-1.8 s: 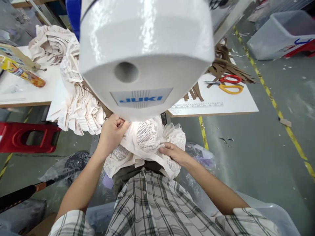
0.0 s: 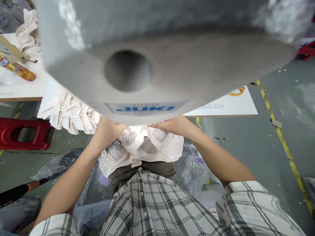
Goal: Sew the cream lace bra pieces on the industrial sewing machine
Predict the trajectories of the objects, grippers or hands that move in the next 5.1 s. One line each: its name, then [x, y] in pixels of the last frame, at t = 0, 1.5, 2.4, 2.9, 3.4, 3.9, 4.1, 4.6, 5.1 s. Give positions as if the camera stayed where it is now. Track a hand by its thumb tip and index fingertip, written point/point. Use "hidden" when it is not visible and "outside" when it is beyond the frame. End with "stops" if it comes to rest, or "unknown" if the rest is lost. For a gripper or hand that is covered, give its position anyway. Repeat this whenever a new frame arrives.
cream lace bra: [143, 138] [162, 166] [143, 139] [141, 138] [142, 136] [160, 146] [153, 146] [163, 139] [163, 139]
cream lace bra: hidden hidden hidden hidden hidden [111, 162] [111, 162] [120, 158] [119, 162]
left hand: [133, 120]/[127, 119] [159, 175]/[159, 154] [124, 123]/[121, 126] [124, 138]/[115, 125] [137, 150]/[133, 139] [140, 157]/[147, 146] [140, 160]/[141, 147] [113, 158]/[111, 152] [115, 160]/[114, 153]
right hand: [146, 124]/[152, 125] [163, 166]/[162, 166] [141, 124]/[162, 126] [154, 128]/[164, 135] [162, 133]/[165, 140] [197, 141]/[201, 144] [166, 144]/[166, 131] [206, 116]/[218, 105] unknown

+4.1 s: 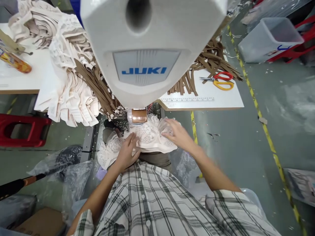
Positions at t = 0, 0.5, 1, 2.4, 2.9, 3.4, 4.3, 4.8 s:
cream lace bra: [150, 138] [159, 131] stops
cream lace bra: [109, 151] [118, 149] [118, 152] hidden hidden [116, 146] stops
black thread snips on a red cord: hidden [155, 110] [155, 110] hidden [252, 131] [192, 122] [162, 120] [163, 111]
left hand: [137, 149]/[138, 137] [111, 149]/[109, 144] [113, 149]/[112, 144] unknown
right hand: [162, 133]/[162, 122] [194, 93]/[204, 82] unknown

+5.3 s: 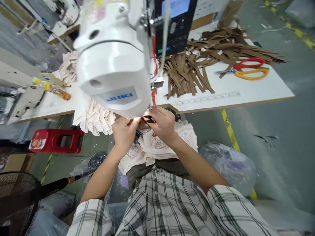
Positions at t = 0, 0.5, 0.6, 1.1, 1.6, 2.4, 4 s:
black thread snips on a red cord: [149, 119] [194, 130] [190, 122] [151, 134] [194, 117] hidden hidden
left hand: [137, 116]/[136, 123] [147, 138]/[148, 135] [143, 129]/[144, 129] [145, 130]/[147, 133] [139, 121]/[140, 124] [140, 117]/[139, 127] [139, 129]/[138, 132]
right hand: [145, 114]/[143, 117] [179, 136]/[189, 141] [184, 124]/[186, 131] [154, 129]/[154, 141] [187, 117]/[187, 117] [184, 127]/[185, 121] [132, 129]/[143, 136]

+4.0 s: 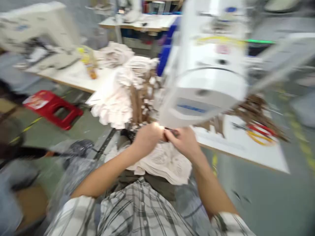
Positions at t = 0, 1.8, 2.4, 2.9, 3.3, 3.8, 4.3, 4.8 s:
cream lace bra: hidden [178, 179] [176, 160] [170, 142] [167, 141] [170, 144] [189, 143] [168, 140]
left hand: [167, 133]/[164, 135] [168, 167]/[162, 168] [170, 146]/[161, 148] [162, 127]/[151, 126] [158, 125]/[148, 126] [159, 124]/[154, 127] [194, 180]/[206, 167] [162, 127]/[153, 130]
right hand: [164, 130]/[169, 140] [191, 204]/[190, 203] [178, 148]/[180, 158] [176, 129]/[180, 140] [177, 139]/[168, 138] [175, 156]/[171, 160] [189, 175]/[187, 182] [175, 135]/[177, 142]

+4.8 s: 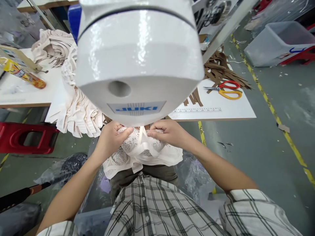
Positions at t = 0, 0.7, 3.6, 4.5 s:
cream lace bra: [141, 141] [143, 137] [143, 141] [155, 150]
left hand: [131, 128]/[122, 136] [132, 121]/[127, 121] [135, 155]/[123, 137] [111, 159]/[109, 156]
right hand: [148, 132]/[153, 137] [146, 125]/[150, 127] [152, 129]/[161, 135] [190, 147]/[192, 145]

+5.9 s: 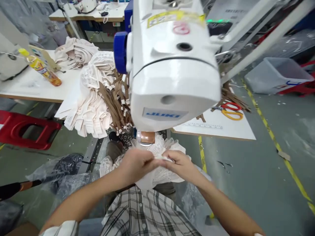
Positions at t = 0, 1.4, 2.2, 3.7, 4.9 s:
cream lace bra: [154, 167] [150, 147] [159, 169] [143, 143] [146, 151]
left hand: [159, 161]/[145, 168] [136, 129]/[132, 132] [154, 159]/[141, 162] unknown
right hand: [159, 162]/[163, 166] [163, 155]/[169, 163] [164, 162]/[164, 166] [168, 136]/[156, 135] [152, 138]/[165, 147]

